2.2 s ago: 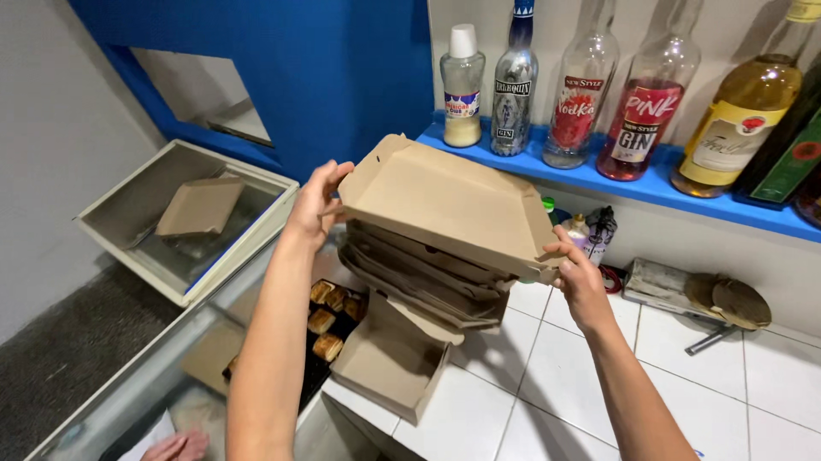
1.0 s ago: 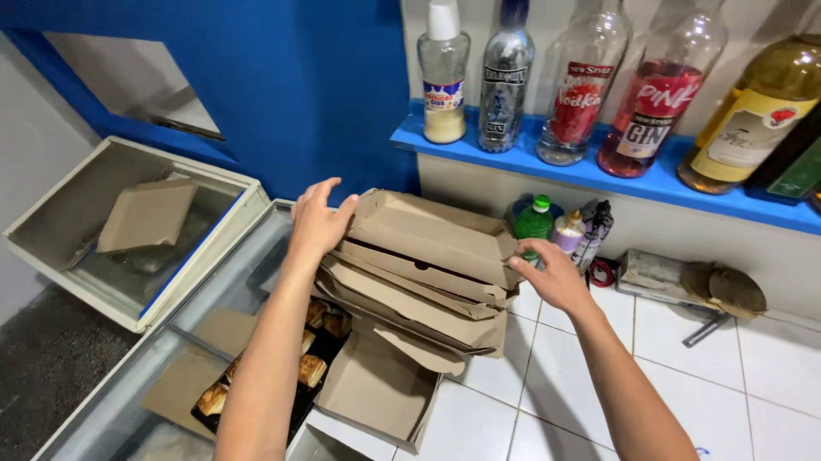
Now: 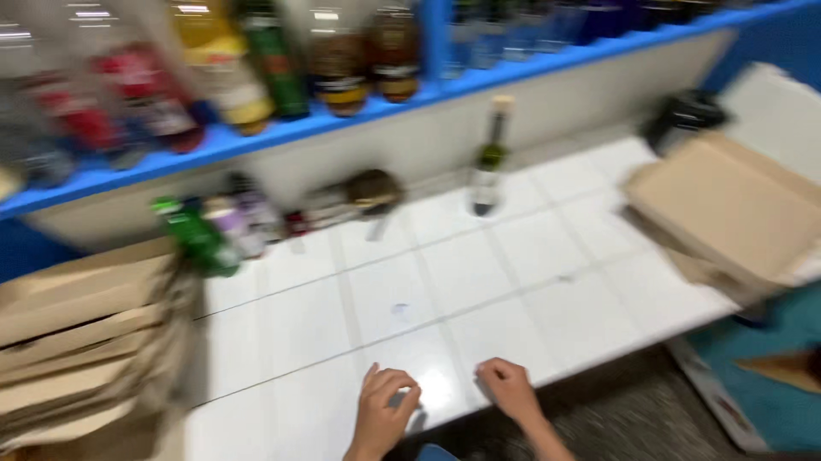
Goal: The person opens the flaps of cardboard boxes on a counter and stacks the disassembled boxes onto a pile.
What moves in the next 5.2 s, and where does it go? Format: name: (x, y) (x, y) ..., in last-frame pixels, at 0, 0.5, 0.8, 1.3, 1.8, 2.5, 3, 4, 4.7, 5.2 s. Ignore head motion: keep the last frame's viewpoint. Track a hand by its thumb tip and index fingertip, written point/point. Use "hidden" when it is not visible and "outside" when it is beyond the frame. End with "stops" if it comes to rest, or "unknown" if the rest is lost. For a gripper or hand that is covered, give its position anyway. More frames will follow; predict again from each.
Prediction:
notched brown cardboard box tray: (734, 205) (734, 205) (734, 205) (734, 205) (731, 210) (695, 224) (571, 296) (478, 326) stops
left hand: (418, 389)/(415, 393) (621, 381)/(617, 388) (647, 334)/(647, 337) (691, 262)/(662, 254) (712, 247)/(667, 244) (670, 263)/(646, 253) (547, 352)/(507, 341) (439, 433)/(423, 414) (452, 434)/(432, 422) (438, 432)/(442, 439)
right hand: (480, 371)/(475, 374) (639, 399)/(640, 416) (676, 375)/(672, 392) (820, 291)/(790, 299) outside (807, 220)/(791, 211) (678, 298)/(660, 286) (574, 352)/(573, 321) (440, 411)/(441, 419) (438, 409)/(440, 413)

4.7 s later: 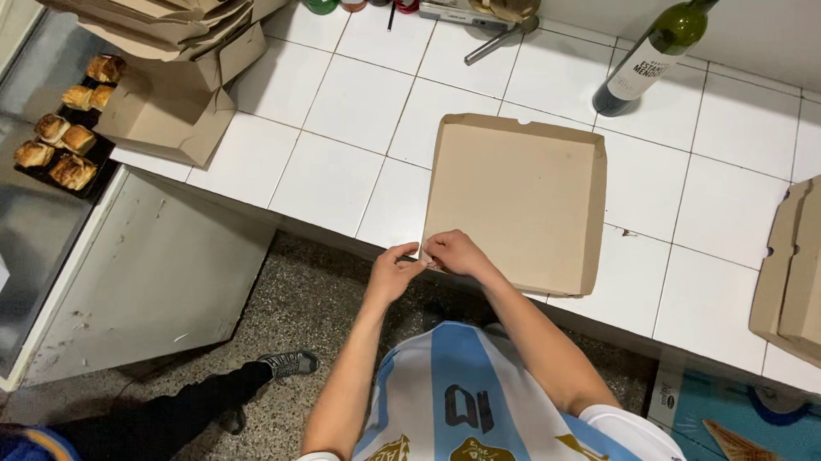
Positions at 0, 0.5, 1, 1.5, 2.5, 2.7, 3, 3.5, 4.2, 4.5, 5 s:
notched brown cardboard box tray: (516, 205) (519, 205) (521, 205) (528, 209) (532, 210) (539, 209) (539, 210) (533, 209) (531, 203) (520, 204) (533, 190)
left hand: (425, 267)/(417, 250) (414, 254)/(413, 262) (408, 259)/(406, 244) (407, 269)/(401, 249) (564, 317)/(569, 310) (562, 316)/(566, 307) (562, 305)/(562, 306) (558, 299)/(559, 297) (553, 285)/(530, 264) (492, 288)/(473, 249) (450, 227)/(458, 187)
right hand: (428, 246)/(425, 253) (428, 245)/(428, 249) (430, 242)/(426, 243) (434, 241)/(432, 237) (591, 314)/(596, 288) (587, 317)/(584, 285) (579, 313)/(581, 300) (564, 322)/(571, 317) (554, 315)/(545, 306) (561, 313)/(551, 300) (603, 265)/(599, 255)

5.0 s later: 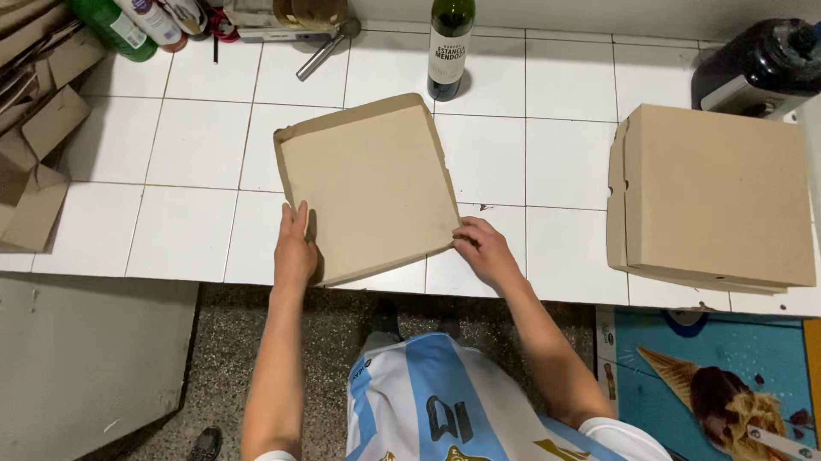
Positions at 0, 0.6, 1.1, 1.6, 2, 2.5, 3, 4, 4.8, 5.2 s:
notched brown cardboard box tray: (368, 190) (349, 179) (347, 180) (350, 180) (366, 163) (364, 161) (357, 172) (361, 169) (380, 176) (395, 178)
left hand: (306, 244)/(303, 203) (404, 259)/(405, 260) (402, 257)/(401, 261) (398, 255)/(398, 258) (369, 258)/(361, 258) (305, 246)/(327, 234) (423, 256)/(424, 247) (421, 242)/(418, 246) (424, 255)/(393, 231) (343, 221)/(297, 211)
right hand: (457, 243)/(453, 233) (423, 261)/(423, 258) (419, 262)/(417, 259) (421, 270)/(434, 270) (374, 290)/(374, 281) (452, 240)/(448, 219) (433, 252)/(429, 245) (443, 258)/(449, 257) (456, 231)/(460, 189) (460, 216)/(483, 181)

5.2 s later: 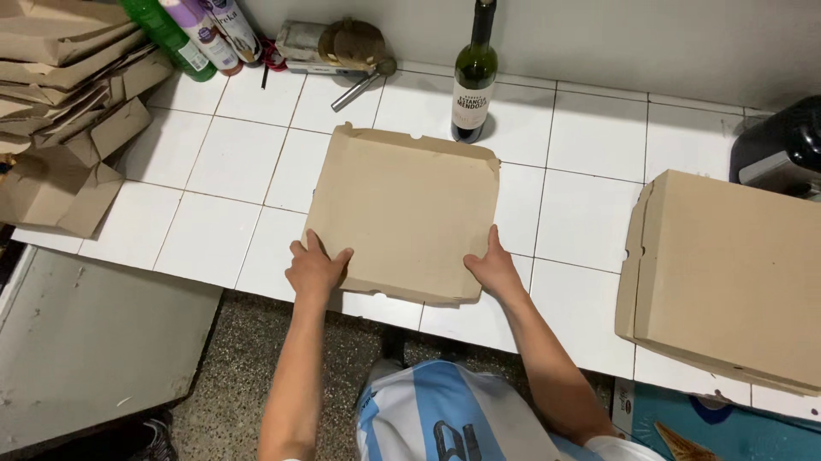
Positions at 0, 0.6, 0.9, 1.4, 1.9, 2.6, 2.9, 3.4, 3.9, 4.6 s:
notched brown cardboard box tray: (404, 215) (400, 217) (377, 215) (254, 228) (117, 148) outside outside outside stops
left hand: (351, 250)/(310, 234) (310, 248)/(313, 245) (271, 263)/(276, 254) (123, 298)/(128, 277) outside outside outside outside outside (115, 219)/(119, 219)
right hand: (460, 262)/(490, 229) (489, 252)/(486, 230) (461, 243)/(464, 225) (314, 298)/(329, 233) (239, 197)/(239, 143) (35, 6)/(54, 8) (11, 14)/(45, 9) (17, 19)/(57, 16) (9, 9)/(56, 0) (257, 255)/(254, 278)

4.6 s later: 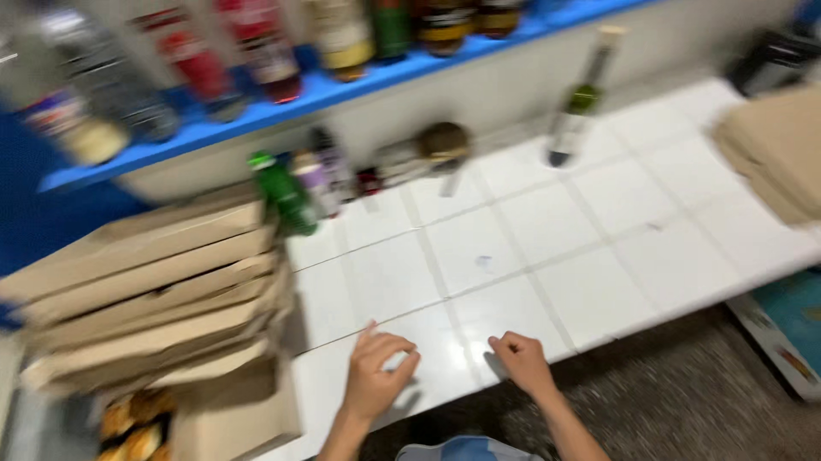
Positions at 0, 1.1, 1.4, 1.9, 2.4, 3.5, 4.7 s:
brown cardboard box lid with round hole: (785, 147) (785, 147) (785, 147) (788, 160) (812, 153) (625, 263) (543, 244)
left hand: (418, 354)/(415, 355) (813, 304)/(808, 303) (796, 226)/(769, 212) (807, 179)/(748, 183) outside/(786, 169) (636, 312)/(600, 313) (523, 282)/(496, 284)
right hand: (491, 341)/(509, 361) (805, 347)/outside outside outside outside (732, 252)/(722, 249) (637, 247)/(636, 234)

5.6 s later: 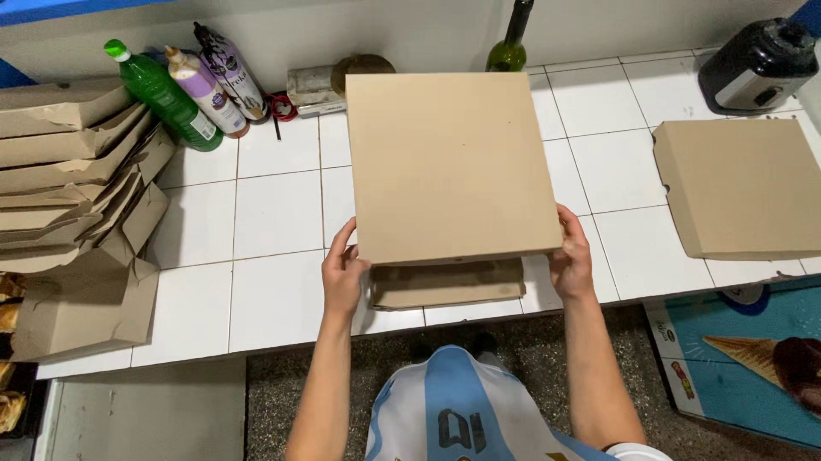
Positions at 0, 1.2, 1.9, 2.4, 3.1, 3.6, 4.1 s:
brown cardboard box lid with round hole: (452, 166) (475, 263) (427, 250) (414, 229) (421, 231) stops
grease-stained cardboard box base: (446, 282) (446, 282) (534, 234) (558, 225) (563, 206) (553, 212) (553, 212)
left hand: (366, 268)/(355, 222) (343, 245)/(379, 239) (334, 307)/(333, 286) (373, 311)/(354, 286) (375, 310)/(363, 297) (372, 318)/(371, 315) (363, 318)/(363, 312)
right hand: (564, 243)/(554, 203) (561, 279)/(579, 271) (572, 270)/(572, 251) (540, 279)/(544, 264) (575, 243)/(581, 246) (359, 305)/(370, 306) (363, 308)/(369, 307)

